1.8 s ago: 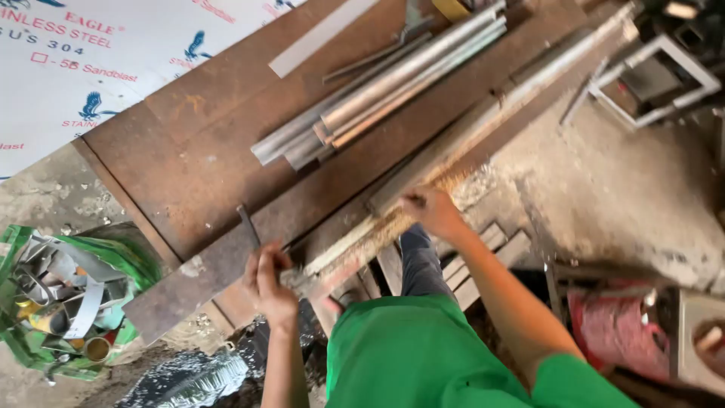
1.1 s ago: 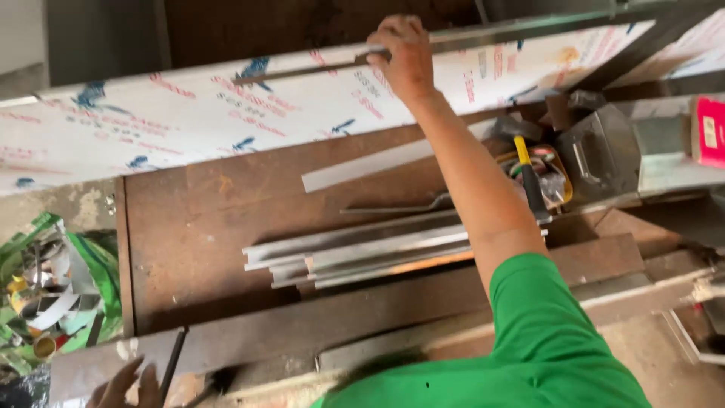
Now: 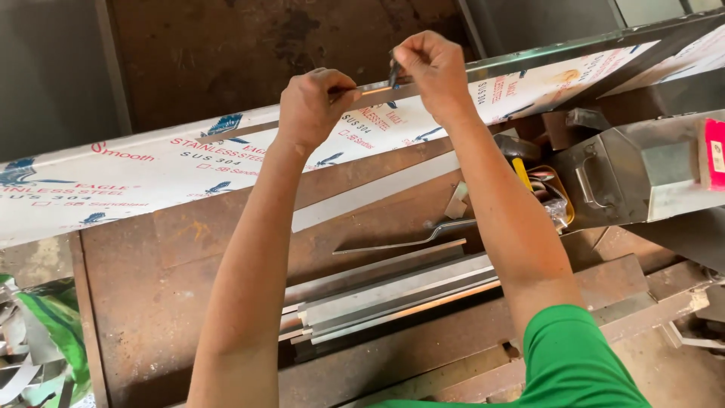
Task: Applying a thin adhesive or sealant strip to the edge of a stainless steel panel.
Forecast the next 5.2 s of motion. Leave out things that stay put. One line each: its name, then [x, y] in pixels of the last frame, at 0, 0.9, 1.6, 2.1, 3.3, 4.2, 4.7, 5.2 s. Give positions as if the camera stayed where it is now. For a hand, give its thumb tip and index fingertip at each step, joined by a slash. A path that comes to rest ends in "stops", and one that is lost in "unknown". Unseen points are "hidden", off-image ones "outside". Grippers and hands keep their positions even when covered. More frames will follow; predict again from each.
small gray notched metal scraper: [458, 202] [458, 202] [458, 202] [458, 202] [458, 202] [405, 147] [372, 131] [381, 132]
dark crumpled strip of protective film: [393, 71] [372, 101] [353, 92] [342, 90] hidden hidden hidden hidden
left hand: [356, 91]/[350, 86] [337, 125]/[328, 126] [355, 98]/[343, 87] [336, 77]/[330, 84] [325, 121]/[328, 122] [343, 112]/[350, 111] [338, 126]/[357, 103] [332, 120]/[348, 95]
right hand: [399, 51]/[400, 54] [373, 96]/[377, 96] [357, 78]/[363, 78] [366, 113]/[364, 112] [410, 189]/[415, 192] [408, 145]/[410, 141] [376, 112]/[379, 130] [380, 111]/[382, 125]

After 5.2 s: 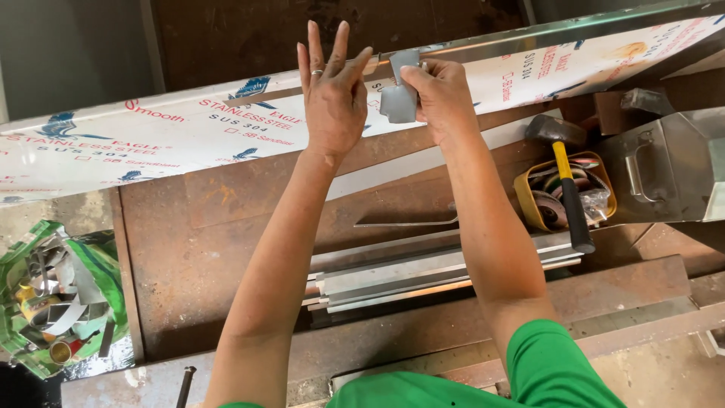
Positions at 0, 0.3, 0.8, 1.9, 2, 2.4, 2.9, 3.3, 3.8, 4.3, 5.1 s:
small gray notched metal scraper: [400, 88] [388, 86] [384, 94] [391, 171] stops
dark crumpled strip of protective film: hidden hidden hidden [366, 70] [361, 77] [344, 82] [326, 85] [315, 69] [330, 59] [296, 55] [211, 148]
left hand: [352, 75]/[370, 48] [354, 80]/[377, 54] [348, 79]/[365, 55] [362, 79]/[358, 84] [361, 84]/[356, 89] [337, 92]/[330, 86] [334, 78]/[328, 73] [330, 56]/[319, 58] [339, 66]/[332, 52] [311, 49]/[303, 54] [173, 114]/[211, 122]
right hand: [402, 66]/[402, 81] [390, 66]/[392, 78] [387, 77]/[382, 82] [378, 74]/[370, 89] [372, 75]/[371, 91] [358, 76]/[362, 88] [338, 73]/[346, 82] [356, 65]/[359, 56] [344, 41]/[350, 37] [348, 37]/[349, 33] [217, 166]/[222, 173]

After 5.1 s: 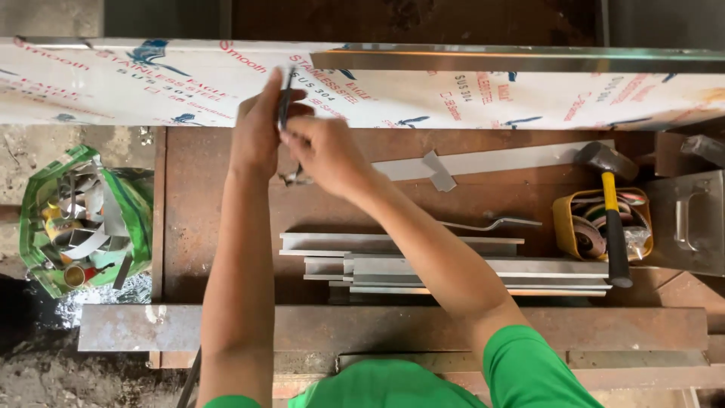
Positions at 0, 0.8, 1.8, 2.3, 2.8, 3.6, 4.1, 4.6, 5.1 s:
dark crumpled strip of protective film: [285, 113] [322, 37] [361, 29] [318, 198] [327, 214] hidden hidden hidden hidden
left hand: [260, 71]/[289, 87] [314, 44]/[309, 43] [303, 73]/[297, 71] [294, 162]/[324, 147] [303, 228]/[319, 206] [110, 160]/[137, 166] [145, 122]/[169, 129] [138, 120]/[165, 126] [66, 78]/[107, 88]
right hand: [287, 133]/[290, 140] [331, 47]/[333, 37] [370, 47]/[360, 49] [311, 183]/[301, 158] [351, 172]/[352, 148] [98, 70]/[94, 57] [94, 39]/[93, 37] [101, 34]/[99, 29] [92, 37]/[91, 36]

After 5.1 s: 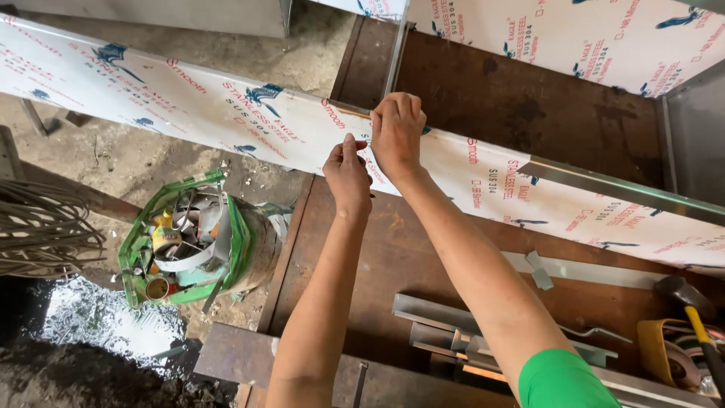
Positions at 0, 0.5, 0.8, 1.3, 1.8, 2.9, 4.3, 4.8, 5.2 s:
small gray notched metal scraper: [538, 270] [538, 270] [538, 270] [538, 270] [538, 270] [538, 270] [533, 226] [534, 183] [522, 180]
left hand: [345, 137]/[364, 150] [352, 140]/[362, 150] [380, 100]/[370, 99] [378, 78]/[371, 85] [353, 106]/[350, 98] [403, 168]/[417, 184] [512, 175]/[520, 157] [507, 187]/[500, 188] [512, 180]/[505, 179]
right hand: [373, 114]/[379, 115] [424, 114]/[431, 117] [440, 122]/[446, 122] [442, 123]/[447, 123] [373, 109]/[374, 108] [422, 195]/[432, 183] [547, 219]/[537, 216] [537, 180]/[544, 179] [525, 176]/[529, 176]

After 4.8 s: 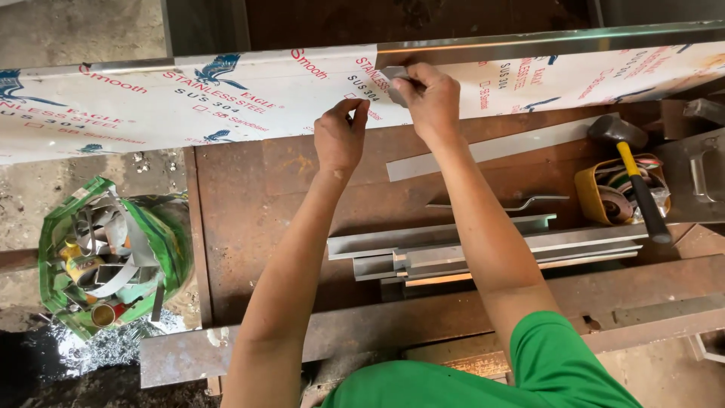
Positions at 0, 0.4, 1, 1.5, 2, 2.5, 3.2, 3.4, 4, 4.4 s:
small gray notched metal scraper: [395, 84] [383, 85] [387, 90] [384, 89] [382, 93] [380, 94] [380, 103] [390, 100] [384, 82] [385, 85]
left hand: [365, 102]/[361, 104] [364, 91]/[361, 91] [364, 92]/[359, 86] [369, 87]/[368, 82] [364, 77]/[368, 86] [365, 77]/[368, 90] [359, 84]/[365, 79] [357, 83]/[363, 80] [359, 75]/[361, 84] [361, 71]/[364, 82]
right hand: [397, 79]/[404, 75] [383, 80]/[388, 78] [388, 83]/[394, 82] [378, 81]/[383, 83] [378, 83]/[382, 85] [378, 85]/[382, 88] [379, 95]/[381, 95] [386, 88]/[388, 87] [384, 74]/[386, 67] [386, 74]/[387, 69]

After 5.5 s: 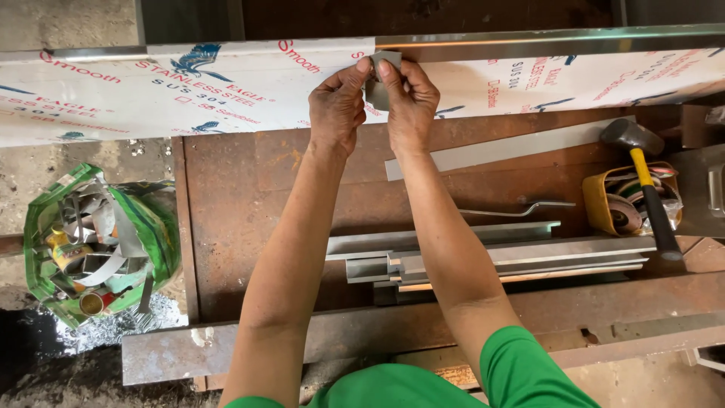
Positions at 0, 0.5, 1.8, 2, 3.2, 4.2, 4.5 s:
small gray notched metal scraper: [383, 79] [385, 80] [391, 56] [390, 63] [298, 77] [260, 103] [271, 99]
white printed strip of protective film: hidden hidden [370, 61] [370, 64] [283, 119] [164, 142] [108, 114]
left hand: [363, 62]/[366, 76] [367, 59]/[368, 73] [359, 64]/[369, 64] [360, 65]/[365, 71] [267, 107]/[264, 128] [124, 102]/[144, 104] [56, 119]/[72, 135]
right hand: [383, 65]/[383, 62] [385, 67]/[383, 65] [373, 52]/[377, 73] [371, 57]/[374, 67] [281, 80]/[297, 93] [233, 104]/[249, 111] [244, 104]/[254, 110]

